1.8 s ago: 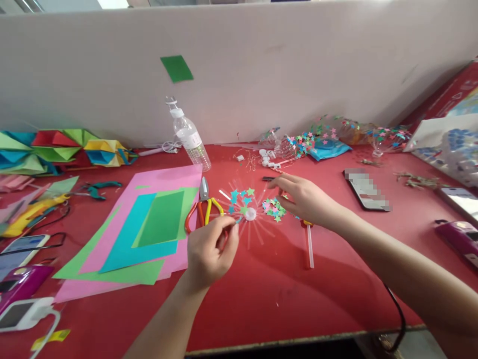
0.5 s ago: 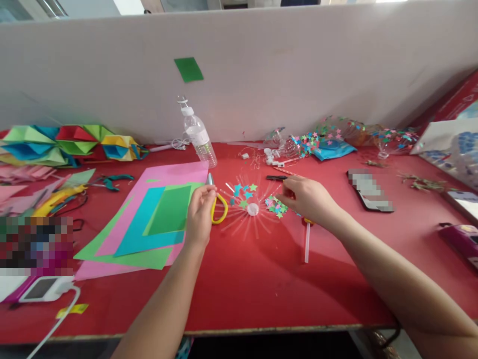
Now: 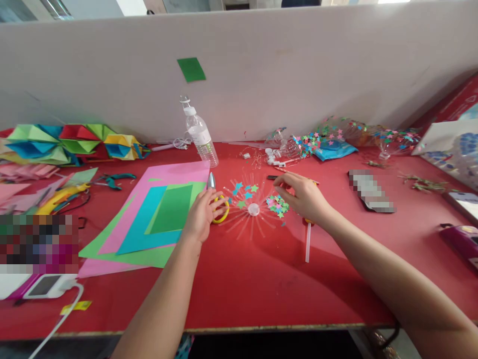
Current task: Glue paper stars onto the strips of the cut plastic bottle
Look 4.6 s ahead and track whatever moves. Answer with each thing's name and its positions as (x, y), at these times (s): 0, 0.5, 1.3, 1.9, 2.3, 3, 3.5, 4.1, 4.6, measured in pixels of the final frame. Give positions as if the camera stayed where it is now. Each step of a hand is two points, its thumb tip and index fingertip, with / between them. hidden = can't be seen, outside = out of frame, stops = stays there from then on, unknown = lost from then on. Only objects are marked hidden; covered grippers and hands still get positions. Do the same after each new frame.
cut clear plastic bottle top with star-tipped strips: (253, 206) (253, 206) (259, 206) (245, 198) (239, 188) (241, 189) (231, 181) (242, 192) (225, 181)
left hand: (213, 188)/(216, 192) (225, 201)/(223, 198) (242, 205)/(236, 204) (228, 199)/(222, 196) (218, 195)/(214, 192) (220, 195)/(217, 193) (210, 193)/(208, 190) (223, 198)/(220, 194) (207, 193)/(203, 190)
right hand: (279, 187)/(276, 189) (304, 183)/(302, 185) (276, 213)/(279, 219) (286, 198)/(282, 201) (290, 190)/(286, 192) (289, 188)/(293, 194) (290, 187)/(282, 178) (294, 170)/(300, 179) (320, 164)/(314, 138)

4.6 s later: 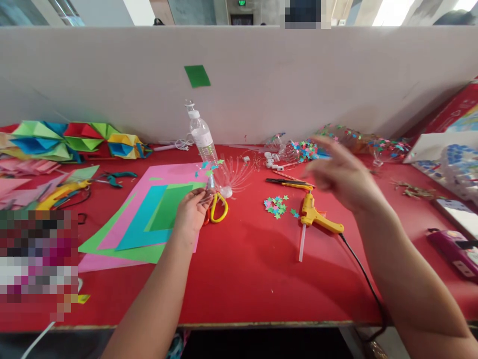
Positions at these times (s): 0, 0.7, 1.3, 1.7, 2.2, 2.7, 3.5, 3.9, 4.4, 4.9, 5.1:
cut clear plastic bottle top with star-tipped strips: (225, 182) (246, 195) (244, 193) (242, 198) (247, 201) stops
left hand: (207, 193)/(204, 190) (228, 200)/(225, 196) (246, 206)/(243, 193) (248, 208)/(245, 199) (254, 210)/(247, 202) (252, 210)/(247, 203) (259, 216)/(250, 205) (256, 211)/(249, 203) stops
right hand: (314, 167)/(309, 144) (265, 204)/(265, 186) (262, 199)/(271, 201) (284, 187)/(282, 190) (270, 203)/(268, 204) (267, 207)/(264, 204) (270, 211)/(264, 215) (262, 215)/(259, 216) (259, 218)/(250, 217) (262, 210)/(259, 217) (262, 212)/(256, 210)

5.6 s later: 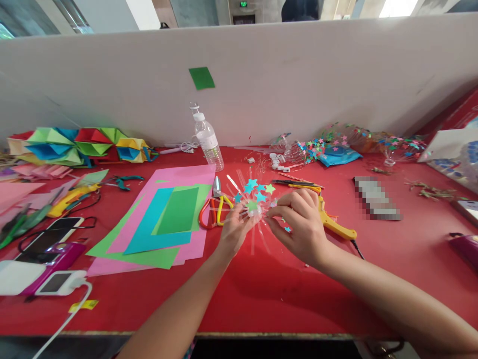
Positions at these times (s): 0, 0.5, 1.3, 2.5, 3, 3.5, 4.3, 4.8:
right hand: (269, 216)/(269, 217) (272, 214)/(273, 223) (267, 228)/(263, 228) (265, 224)/(260, 222) (268, 223)/(263, 218) (266, 223)/(264, 218) (264, 222)/(264, 222) (266, 223)/(269, 226)

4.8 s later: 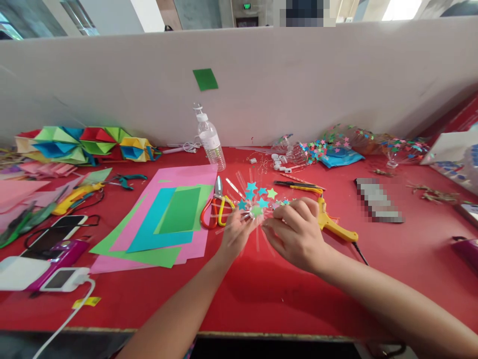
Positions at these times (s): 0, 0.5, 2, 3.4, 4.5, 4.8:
right hand: (267, 223)/(270, 227) (269, 222)/(266, 214) (263, 221)/(266, 218) (267, 223)/(265, 224) (268, 221)/(267, 220) (282, 213)/(279, 209)

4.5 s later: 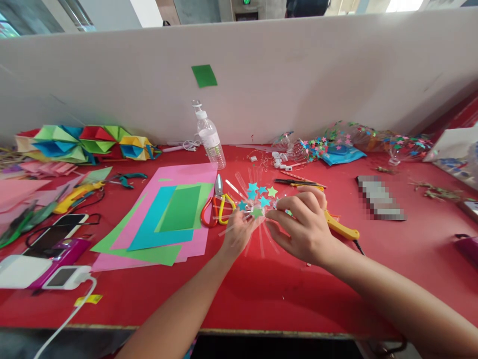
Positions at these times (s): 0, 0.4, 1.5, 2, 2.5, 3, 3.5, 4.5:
right hand: (269, 219)/(268, 218) (283, 211)/(280, 207) (275, 201)/(271, 206) (270, 208)/(267, 213) (273, 200)/(272, 197) (293, 230)/(294, 232) (290, 228)/(291, 231) (288, 229)/(292, 234)

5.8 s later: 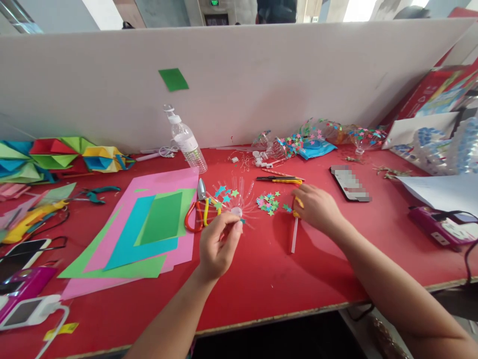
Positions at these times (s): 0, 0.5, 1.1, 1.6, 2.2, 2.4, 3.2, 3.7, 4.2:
yellow hot glue gun: (299, 206) (298, 208) (269, 232) (264, 234) (262, 233) (262, 233) (262, 233) (262, 232) (264, 229)
small blue paper star: (243, 221) (232, 211) (233, 209) (237, 209) stops
left hand: (237, 225)/(242, 228) (228, 216)/(231, 216) (229, 213)/(230, 220) (233, 215)/(234, 220) (233, 215)/(234, 220) (233, 215)/(235, 221) (233, 215)/(235, 221) (233, 214)/(235, 221) (231, 217)/(238, 217)
right hand: (296, 201)/(294, 201) (309, 215)/(304, 211) (272, 246)/(274, 241) (269, 241)/(280, 243) (269, 241)/(281, 244) (268, 240)/(281, 244) (268, 240)/(281, 244) (268, 239)/(281, 244) (271, 232)/(283, 237)

